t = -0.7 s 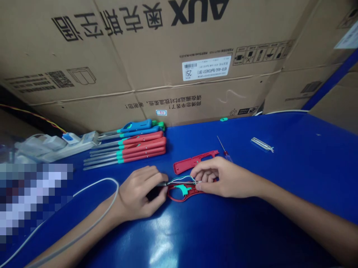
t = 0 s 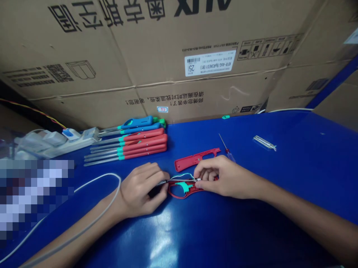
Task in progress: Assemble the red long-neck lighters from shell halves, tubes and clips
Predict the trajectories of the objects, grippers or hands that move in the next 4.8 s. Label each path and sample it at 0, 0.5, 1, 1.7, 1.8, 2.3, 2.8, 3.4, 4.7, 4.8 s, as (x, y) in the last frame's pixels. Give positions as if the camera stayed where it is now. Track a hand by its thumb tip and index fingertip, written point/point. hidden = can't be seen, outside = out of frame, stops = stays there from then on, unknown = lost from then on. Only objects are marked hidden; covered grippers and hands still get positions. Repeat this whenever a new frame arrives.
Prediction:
metal lighter tube with wires: (161, 182) (162, 182) (165, 186) (159, 184) (158, 184) (155, 184) (154, 184) stops
left hand: (167, 184)/(170, 182) (166, 184)/(171, 181) (172, 188)/(179, 185) (174, 191)/(180, 183) (176, 193)/(182, 179) (180, 195)/(189, 182) (183, 188)/(186, 181) stops
right hand: (195, 186)/(197, 184) (197, 189)/(198, 190) (207, 191)/(206, 190) (207, 192)/(206, 190) (207, 192)/(206, 190) (203, 184)/(203, 183) (203, 187)/(204, 186) (205, 191)/(205, 189) (201, 191)/(200, 192) (201, 191)/(199, 192)

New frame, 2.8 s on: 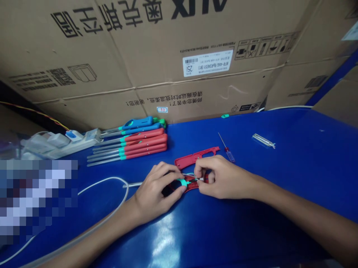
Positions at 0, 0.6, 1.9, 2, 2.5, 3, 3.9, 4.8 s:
right hand: (203, 185)/(203, 183) (204, 188)/(205, 187) (201, 188)/(199, 189) (201, 188)/(199, 189) (197, 188)/(197, 189) (194, 188)/(194, 189) (200, 187)/(197, 189) (198, 185)/(196, 188)

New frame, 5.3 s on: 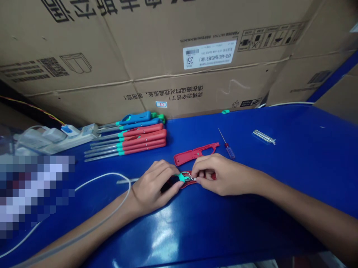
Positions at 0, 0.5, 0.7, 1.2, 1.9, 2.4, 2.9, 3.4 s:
right hand: (201, 181)/(195, 184) (198, 180)/(193, 183) (198, 179)/(193, 183) (198, 178)/(195, 183) stops

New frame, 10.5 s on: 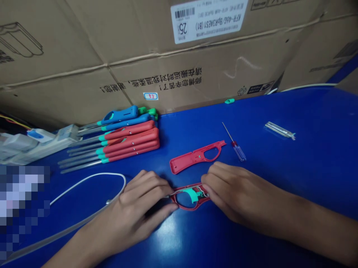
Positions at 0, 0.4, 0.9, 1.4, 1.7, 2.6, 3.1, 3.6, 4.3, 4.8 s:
metal lighter tube with wires: (147, 197) (149, 199) (143, 199) (141, 198) (141, 197) (141, 196) (142, 196) (142, 196) (140, 205) (135, 214)
red shell half with green trigger: (201, 194) (201, 193) (200, 193) (199, 192) (199, 192) (199, 192) (199, 192) (199, 192) (196, 197) (195, 205)
left hand: (171, 205)/(176, 197) (164, 202)/(173, 198) (164, 200)/(173, 196) (157, 198)/(164, 197) (157, 198)/(166, 193) (158, 194)/(166, 195) (158, 195)/(169, 188) (161, 196)/(168, 195) (169, 204)/(173, 196) (173, 210)/(181, 206)
right hand: (212, 187)/(212, 199) (210, 189)/(211, 199) (211, 190)/(211, 199) (209, 194)/(206, 196) (207, 196)/(203, 196) (206, 197)/(203, 197) (205, 197)/(200, 193) (205, 197)/(202, 194) (200, 207)/(199, 199) (198, 213)/(199, 211)

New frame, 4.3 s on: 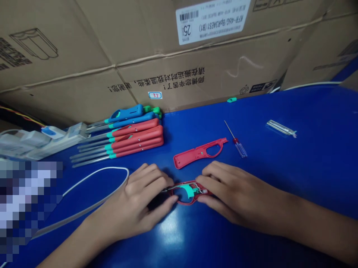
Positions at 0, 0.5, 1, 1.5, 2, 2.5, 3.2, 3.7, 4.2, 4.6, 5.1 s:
metal lighter tube with wires: (146, 196) (141, 204) (141, 202) (132, 199) (131, 201) stops
red shell half with green trigger: (198, 191) (197, 197) (192, 197) (191, 195) (191, 197) stops
clear lighter fuel tank: (281, 128) (281, 128) (281, 128) (282, 128) (267, 116) (226, 157) (225, 159) (220, 172) (229, 160) (244, 152) (240, 152)
left hand: (172, 196)/(176, 189) (176, 202)/(184, 198) (185, 212)/(187, 195) (179, 209)/(184, 193) (181, 208)/(187, 194) (183, 212)/(188, 199) stops
right hand: (202, 199)/(201, 193) (200, 205)/(201, 203) (203, 196)/(198, 191) (279, 126)/(280, 123) (257, 116)/(252, 110) (219, 163)/(215, 159) (219, 154)/(216, 159) (212, 178)/(213, 181) (212, 164)/(233, 176) (219, 149)/(250, 161) (219, 151)/(241, 155)

